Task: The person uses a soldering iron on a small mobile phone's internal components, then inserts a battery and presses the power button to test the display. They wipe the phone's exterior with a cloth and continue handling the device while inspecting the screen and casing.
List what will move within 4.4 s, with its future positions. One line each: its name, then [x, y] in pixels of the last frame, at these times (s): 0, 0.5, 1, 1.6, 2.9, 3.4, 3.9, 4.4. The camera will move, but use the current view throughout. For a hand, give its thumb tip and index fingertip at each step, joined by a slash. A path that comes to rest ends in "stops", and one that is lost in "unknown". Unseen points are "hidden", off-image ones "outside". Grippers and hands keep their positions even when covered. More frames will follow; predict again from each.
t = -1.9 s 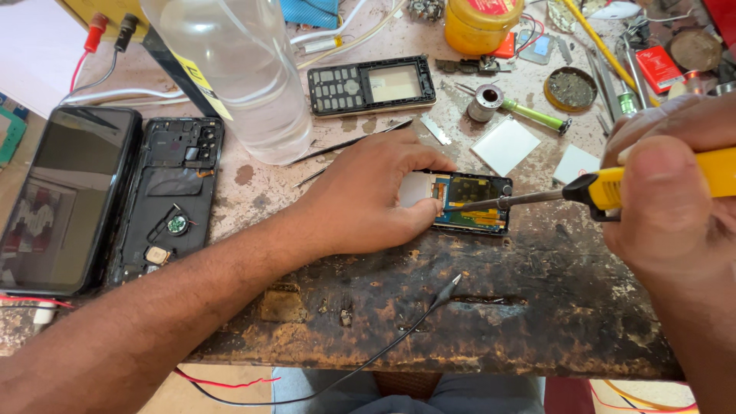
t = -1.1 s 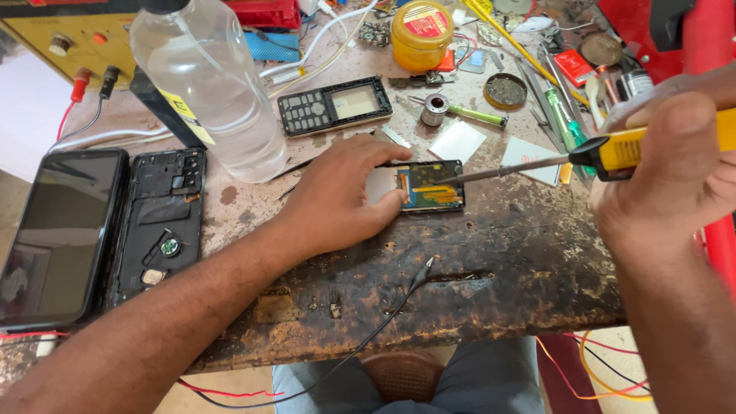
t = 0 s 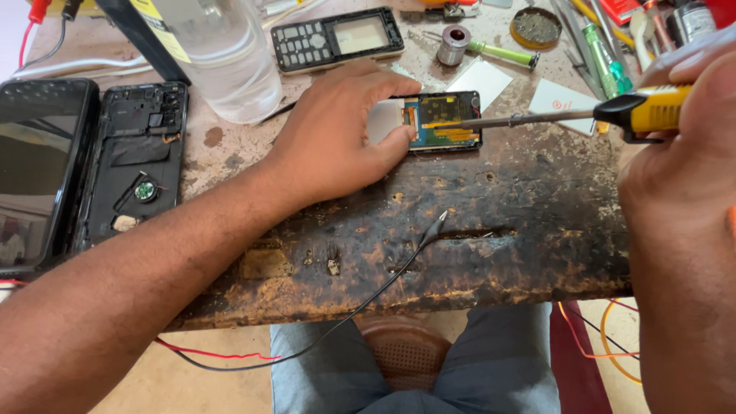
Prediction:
yellow soldering iron: [653, 112] [644, 115] [595, 123] [575, 128] [576, 123] stops
right hand: [659, 87]/[646, 100] [645, 94]/[632, 106] [621, 98]/[615, 110] [603, 102]/[598, 113] [596, 101]/[589, 113] [595, 100]/[588, 110] stops

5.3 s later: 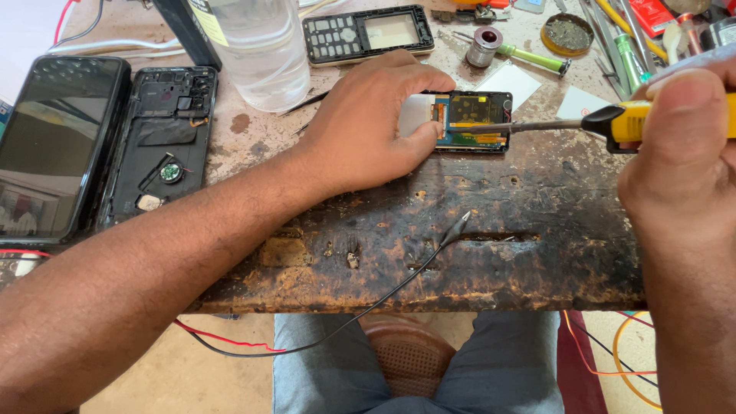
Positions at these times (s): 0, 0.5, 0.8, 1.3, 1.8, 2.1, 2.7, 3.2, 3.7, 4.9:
yellow soldering iron: [628, 122] [626, 125] [628, 125] [727, 82] outside outside outside outside stops
small opened keypad phone: [454, 121] [455, 121] [455, 121] [461, 119] [472, 108] [470, 105] [470, 105] [467, 103] [483, 93] outside
wide red phone battery: [652, 15] [652, 15] [652, 15] [652, 15] [652, 15] [652, 15] [652, 15] [652, 15] [647, 7] [662, 1]
left hand: [432, 127]/[443, 91] [433, 128]/[445, 89] [435, 128]/[444, 91] [444, 129]/[451, 84] [435, 158]/[463, 48] [422, 152]/[464, 47] [390, 149]/[432, 39] [391, 137]/[438, 26] [509, 114]/[529, 5] [537, 6]/outside
right hand: [647, 103]/[627, 115] [644, 102]/[624, 114] [641, 104]/[622, 114] outside/[706, 75] outside outside outside [682, 8]/outside [667, 23]/outside [671, 12]/outside

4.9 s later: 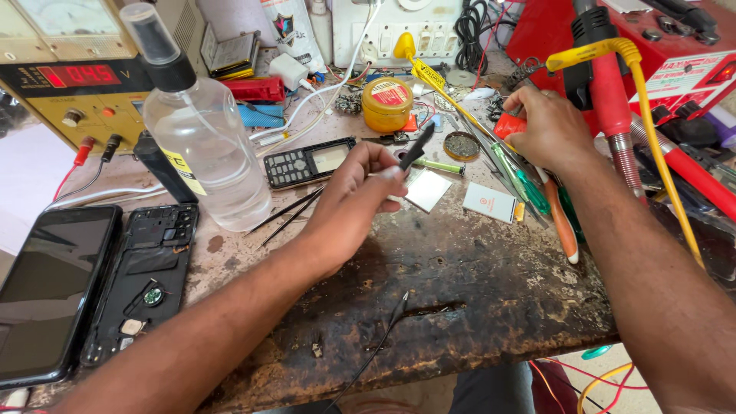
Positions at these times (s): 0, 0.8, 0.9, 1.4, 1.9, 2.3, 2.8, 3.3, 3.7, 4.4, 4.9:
small opened keypad phone: [409, 155] [357, 167] [356, 166] [359, 171] [334, 153] [328, 152] [323, 149] [318, 152] [318, 151] [334, 156] [343, 165]
wide red phone battery: [511, 127] [401, 153] [392, 137] [366, 166] [475, 127] [472, 160] stops
slim orange-red phone battery: [409, 123] [409, 123] [409, 123] [409, 123] [409, 123] [409, 123] [400, 124] [418, 83] [411, 103] [400, 137] [353, 170]
left hand: [401, 172]/[399, 163] [327, 146]/[372, 152] [324, 142]/[373, 152] [326, 150]/[373, 155] [304, 140]/[337, 136] [301, 138]/[332, 137] [294, 137]/[328, 137] [288, 137]/[324, 133] [286, 137]/[325, 134] [301, 138]/[344, 138] [306, 146]/[349, 152]
right hand: [511, 139]/[512, 108] [418, 157]/[406, 124] [416, 129]/[394, 108] [391, 158]/[387, 135] [479, 121]/[484, 105] [440, 124]/[442, 115] [397, 129]/[398, 83] [409, 92]/[417, 85] [406, 95]/[399, 77] [376, 137]/[379, 114] [349, 174]/[344, 141]

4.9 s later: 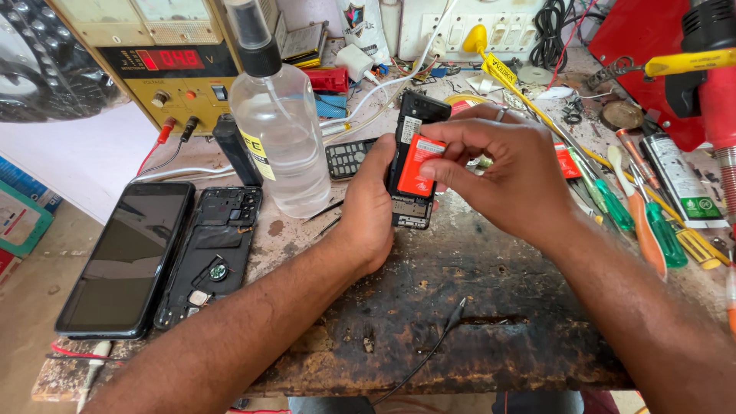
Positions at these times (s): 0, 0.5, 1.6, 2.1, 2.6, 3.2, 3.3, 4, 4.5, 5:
small opened keypad phone: [419, 160] [421, 162] [417, 164] [413, 162] [413, 167] [409, 143] [407, 147] [432, 142] [419, 133] [420, 134]
left hand: [383, 137]/[426, 147] [389, 141]/[431, 148] [389, 139]/[424, 145] [383, 134]/[426, 142] [385, 141]/[422, 149] [416, 145]/[390, 123] [419, 153]/[393, 132] [432, 174]/[422, 110] [422, 160]/[410, 112] [421, 162]/[408, 114]
right hand: [429, 170]/[428, 135] [425, 171]/[426, 137] [424, 175]/[425, 141] [418, 161]/[416, 135] [419, 165]/[417, 140] [419, 208]/[426, 134] [416, 214]/[419, 139] [444, 189]/[434, 112] [444, 181]/[430, 149] [447, 168]/[436, 157]

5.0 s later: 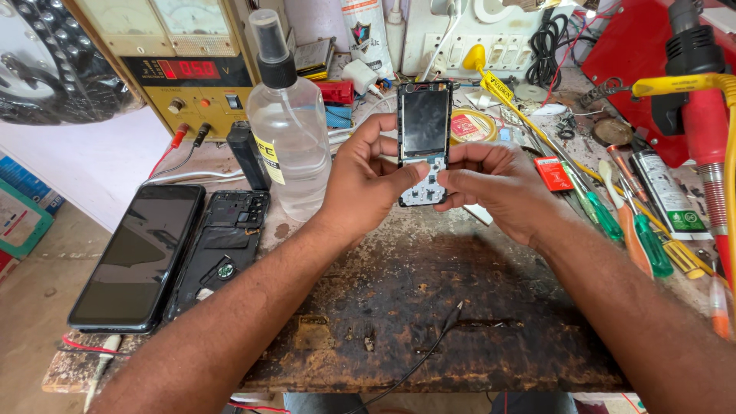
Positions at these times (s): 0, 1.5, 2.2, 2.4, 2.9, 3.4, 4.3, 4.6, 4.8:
small opened keypad phone: [423, 144] [421, 150] [422, 151] [421, 152] [421, 153] [418, 152] [431, 175] [433, 177] [437, 178]
left hand: [424, 169]/[412, 125] [421, 174]/[411, 133] [423, 175]/[411, 136] [421, 177]/[409, 137] [420, 177]/[409, 139] [418, 176]/[408, 138] [432, 196]/[425, 163] [434, 198]/[428, 164] [435, 201]/[432, 164]
right hand: [447, 176]/[437, 166] [436, 177]/[428, 170] [438, 177]/[430, 171] [438, 178]/[431, 173] [438, 178]/[431, 171] [441, 177]/[431, 161] [476, 153]/[464, 130] stops

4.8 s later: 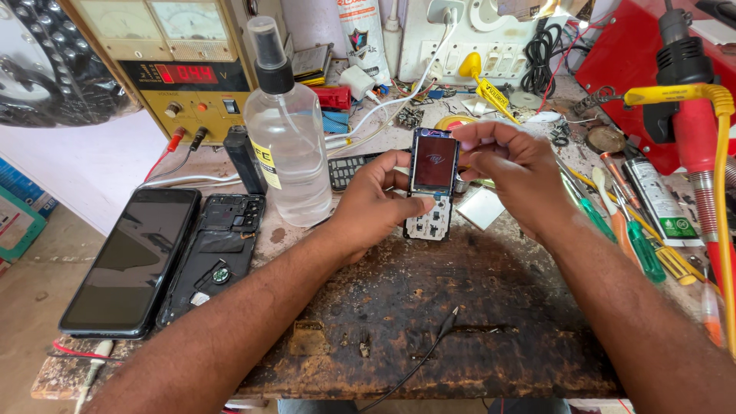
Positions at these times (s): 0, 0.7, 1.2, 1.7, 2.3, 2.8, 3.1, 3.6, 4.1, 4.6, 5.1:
small opened keypad phone: [432, 184] [431, 181] [433, 180] [422, 167] [425, 168] [424, 165] [424, 164] [425, 166] [424, 167] [435, 179] [439, 185]
left hand: [431, 207]/[428, 170] [430, 204]/[425, 166] [430, 203]/[427, 168] [421, 191]/[415, 153] [424, 191]/[417, 153] [424, 189]/[416, 149] [424, 189]/[418, 150] [425, 190]/[419, 151] [424, 192]/[418, 153] [431, 202]/[429, 168] [436, 208]/[435, 170]
right hand: [477, 157]/[459, 139] [475, 137]/[458, 135] [519, 118]/[513, 174] [437, 191]/[435, 173] [438, 185]/[438, 174] [451, 186]/[444, 155] [454, 186]/[446, 158] [457, 184]/[448, 153] [456, 187]/[450, 155] [445, 185]/[471, 115] [483, 132]/[464, 129]

